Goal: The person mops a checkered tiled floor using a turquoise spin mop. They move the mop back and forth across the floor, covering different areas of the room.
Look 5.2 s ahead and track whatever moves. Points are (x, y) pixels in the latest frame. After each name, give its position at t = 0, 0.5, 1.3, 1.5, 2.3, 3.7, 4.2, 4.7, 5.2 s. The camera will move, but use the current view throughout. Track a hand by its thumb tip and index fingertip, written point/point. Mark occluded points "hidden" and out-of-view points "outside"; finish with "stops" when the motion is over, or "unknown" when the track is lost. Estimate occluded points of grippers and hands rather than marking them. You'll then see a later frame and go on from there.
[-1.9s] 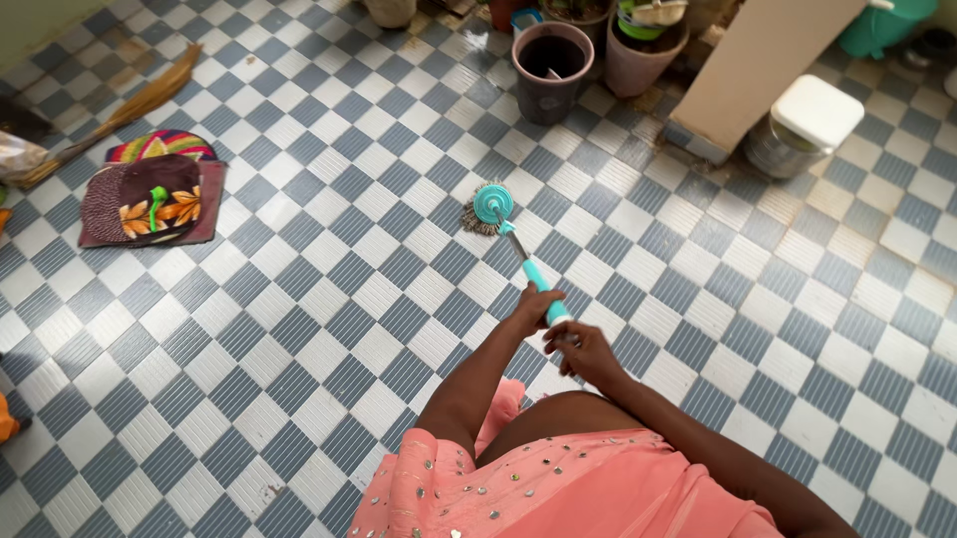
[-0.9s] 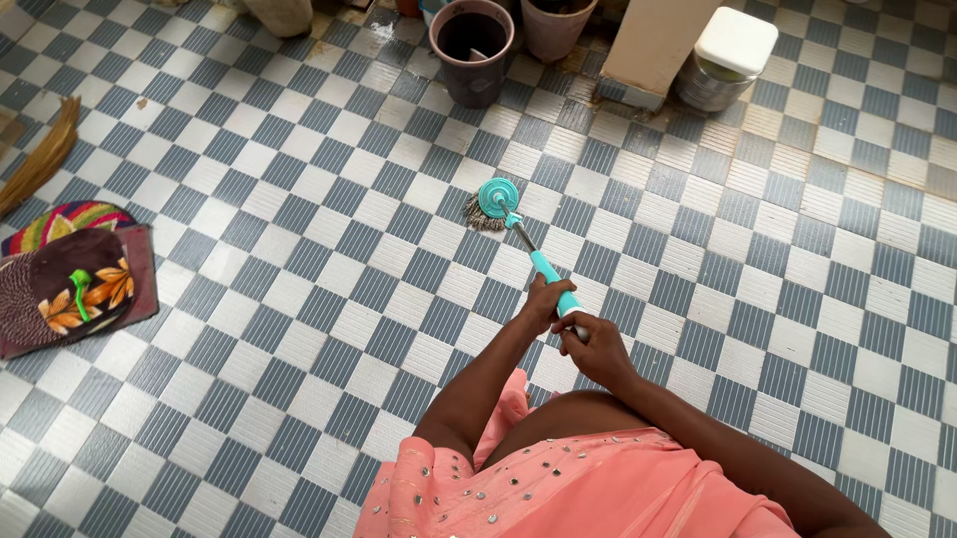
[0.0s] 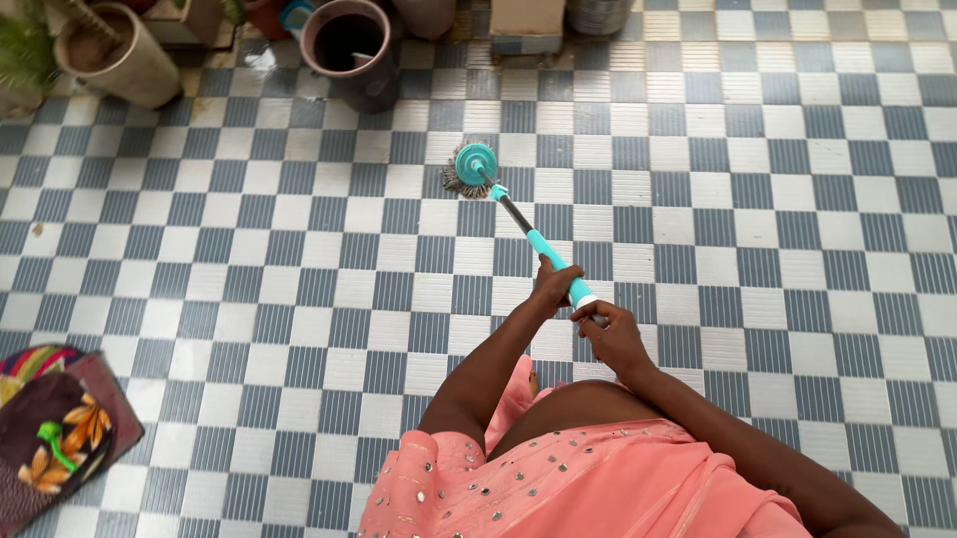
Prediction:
turquoise spin mop: (528, 229) (566, 222) (627, 224) (633, 226) (687, 225) (779, 205) (772, 161) (785, 134) (809, 136)
left hand: (581, 272)/(545, 254) (605, 274)/(565, 251) (649, 272)/(625, 254) (645, 275)/(623, 255) (688, 285)/(654, 254) (763, 264)/(739, 242) (758, 218)/(720, 194) (777, 192)/(743, 170) (793, 204)/(759, 179)
right hand: (583, 324)/(574, 321) (598, 326)/(591, 324) (640, 315)/(632, 309) (635, 311)/(625, 307) (685, 319)/(678, 317) (787, 298)/(770, 297) (776, 237)/(759, 240) (778, 205)/(764, 207) (807, 206)/(793, 201)

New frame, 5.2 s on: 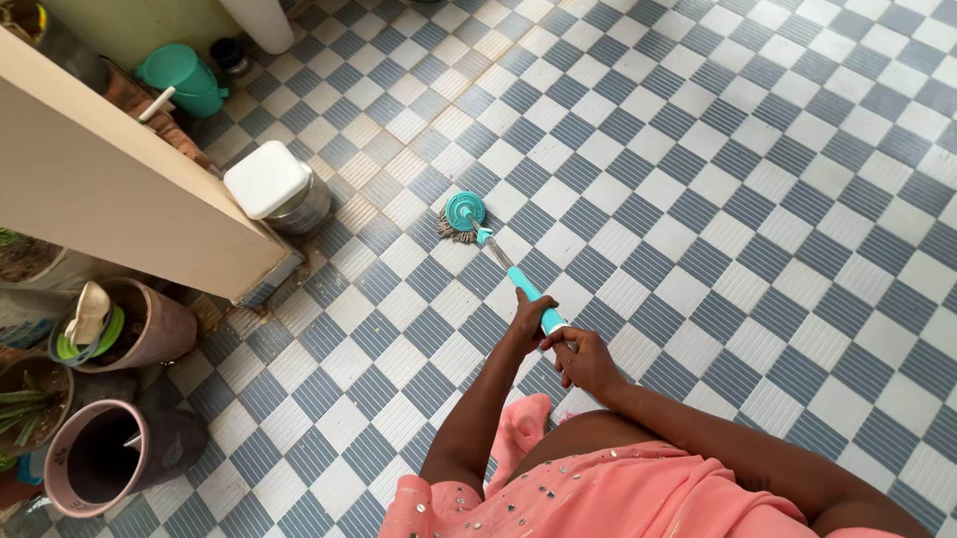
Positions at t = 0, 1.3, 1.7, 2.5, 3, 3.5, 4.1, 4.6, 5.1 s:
turquoise spin mop: (508, 265) (540, 256) (556, 255) (585, 246) (607, 258) (640, 271) (667, 275) (692, 282) (741, 281)
left hand: (553, 303)/(516, 289) (568, 305)/(539, 283) (585, 304)/(558, 280) (600, 306)/(574, 278) (616, 317)/(601, 290) (644, 325)/(628, 299) (663, 325)/(650, 302) (679, 334)/(662, 306) (739, 319)/(720, 313)
right hand: (558, 348)/(545, 350) (552, 344)/(544, 346) (570, 346)/(558, 345) (581, 341)/(571, 337) (597, 351)/(588, 345) (625, 361)/(614, 354) (645, 356)/(634, 348) (669, 370)/(650, 369) (757, 357)/(732, 354)

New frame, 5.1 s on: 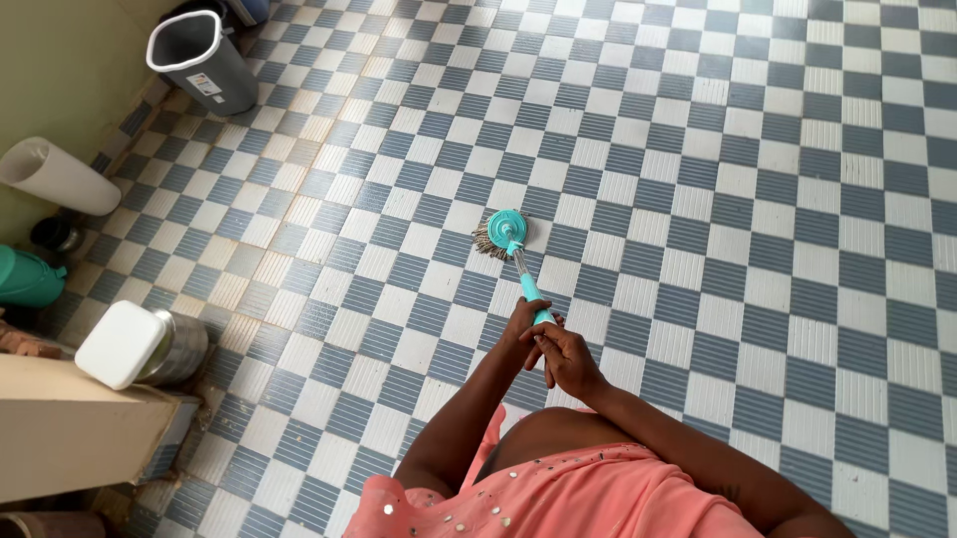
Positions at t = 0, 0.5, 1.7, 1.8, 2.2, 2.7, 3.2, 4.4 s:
turquoise spin mop: (523, 272) (558, 262) (493, 220) (486, 217) (461, 209) (434, 203) (421, 198) (431, 139)
left hand: (548, 300)/(539, 299) (584, 288)/(583, 293) (535, 254)/(529, 255) (528, 252)/(519, 251) (509, 240)/(499, 244) (479, 236)/(466, 238) (468, 228)/(460, 231) (468, 164)/(461, 169)
right hand: (541, 336)/(525, 341) (604, 309)/(587, 312) (534, 264)/(528, 274) (528, 261)/(522, 271) (494, 250)/(491, 262) (460, 245)/(456, 255) (450, 247)/(444, 250) (458, 155)/(458, 158)

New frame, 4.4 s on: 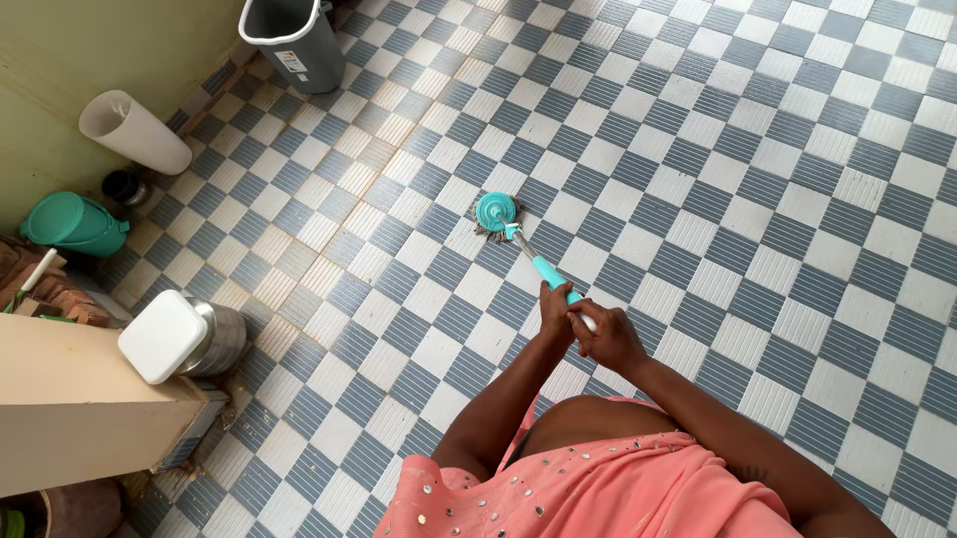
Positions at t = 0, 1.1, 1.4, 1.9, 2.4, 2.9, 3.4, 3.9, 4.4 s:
turquoise spin mop: (534, 256) (525, 221) (503, 201) (482, 195) (470, 188) (447, 184) (458, 169) (483, 163) (498, 158)
left hand: (568, 282)/(555, 276) (565, 247)/(566, 258) (547, 229)/(543, 239) (516, 216)/(502, 219) (507, 205)/(497, 210) (482, 204)/(473, 206) (492, 195)/(481, 199) (515, 195)/(507, 198) (534, 199)/(531, 201)
right hand: (569, 317)/(566, 314) (573, 276)/(573, 275) (554, 263)/(553, 257) (516, 245)/(516, 243) (518, 223)/(518, 223) (479, 235)/(477, 234) (473, 214)/(470, 215) (483, 212)/(474, 212) (497, 206)/(490, 208)

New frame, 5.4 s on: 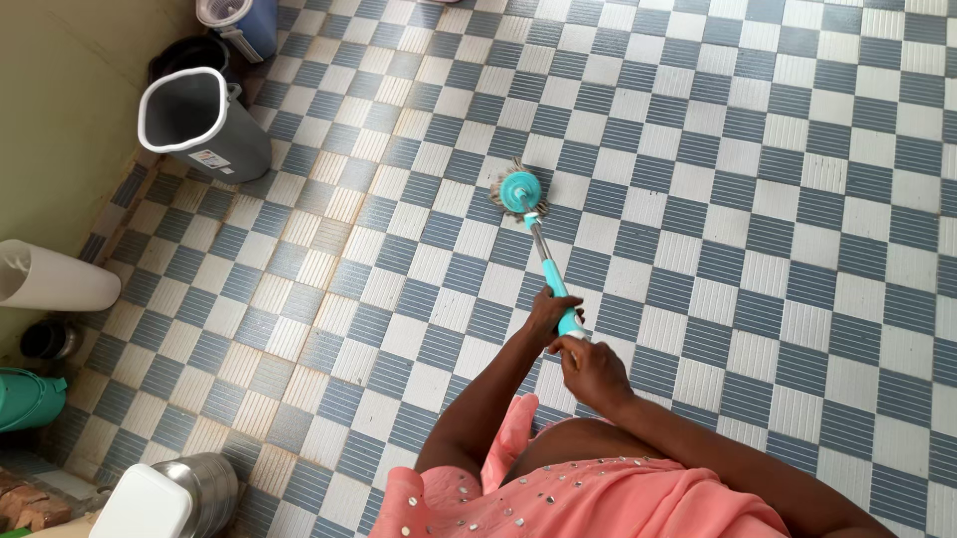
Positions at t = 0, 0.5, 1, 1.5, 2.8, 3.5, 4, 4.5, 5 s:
turquoise spin mop: (547, 257) (579, 246) (615, 231) (656, 213) (634, 129) (672, 138) (703, 154) (732, 164) (772, 180)
left hand: (578, 300)/(563, 293) (604, 289)/(592, 281) (636, 278)/(618, 267) (665, 251)/(651, 249) (646, 186)/(636, 180) (676, 199)/(666, 193) (706, 214)/(695, 207) (722, 228)/(711, 219) (754, 244)/(740, 231)
right hand: (563, 352)/(554, 351) (589, 332)/(579, 336) (631, 313)/(621, 318) (683, 280)/(669, 284) (633, 200)/(623, 204) (650, 206)/(641, 207) (688, 216)/(677, 216) (707, 231)/(697, 227) (737, 247)/(727, 242)

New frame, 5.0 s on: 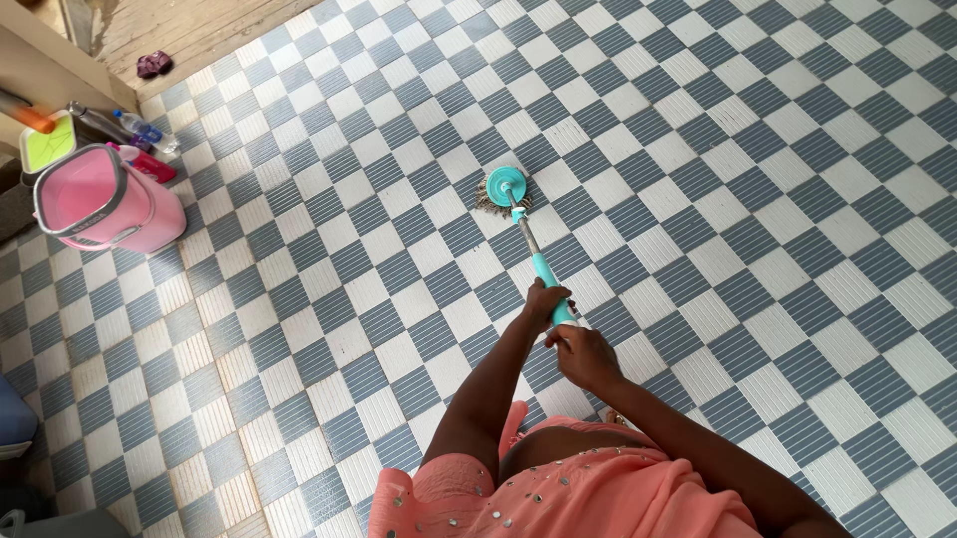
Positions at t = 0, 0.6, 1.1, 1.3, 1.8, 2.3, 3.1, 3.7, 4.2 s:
turquoise spin mop: (535, 251) (561, 238) (568, 233) (570, 236) (587, 239) (598, 229) (589, 219) (550, 222) (503, 226)
left hand: (569, 292)/(552, 283) (568, 280)/(576, 279) (589, 285)/(593, 282) (579, 278)/(594, 282) (624, 291)/(621, 273) (635, 261)/(627, 264) (614, 229)/(602, 237) (570, 233)/(565, 242) (521, 234)/(522, 242)
right hand: (560, 346)/(550, 346) (595, 320)/(595, 323) (607, 300)/(602, 305) (600, 294)/(596, 297) (625, 315)/(612, 304) (659, 299)/(652, 291) (662, 274)/(652, 276) (616, 279)/(612, 273) (564, 282)/(560, 277)

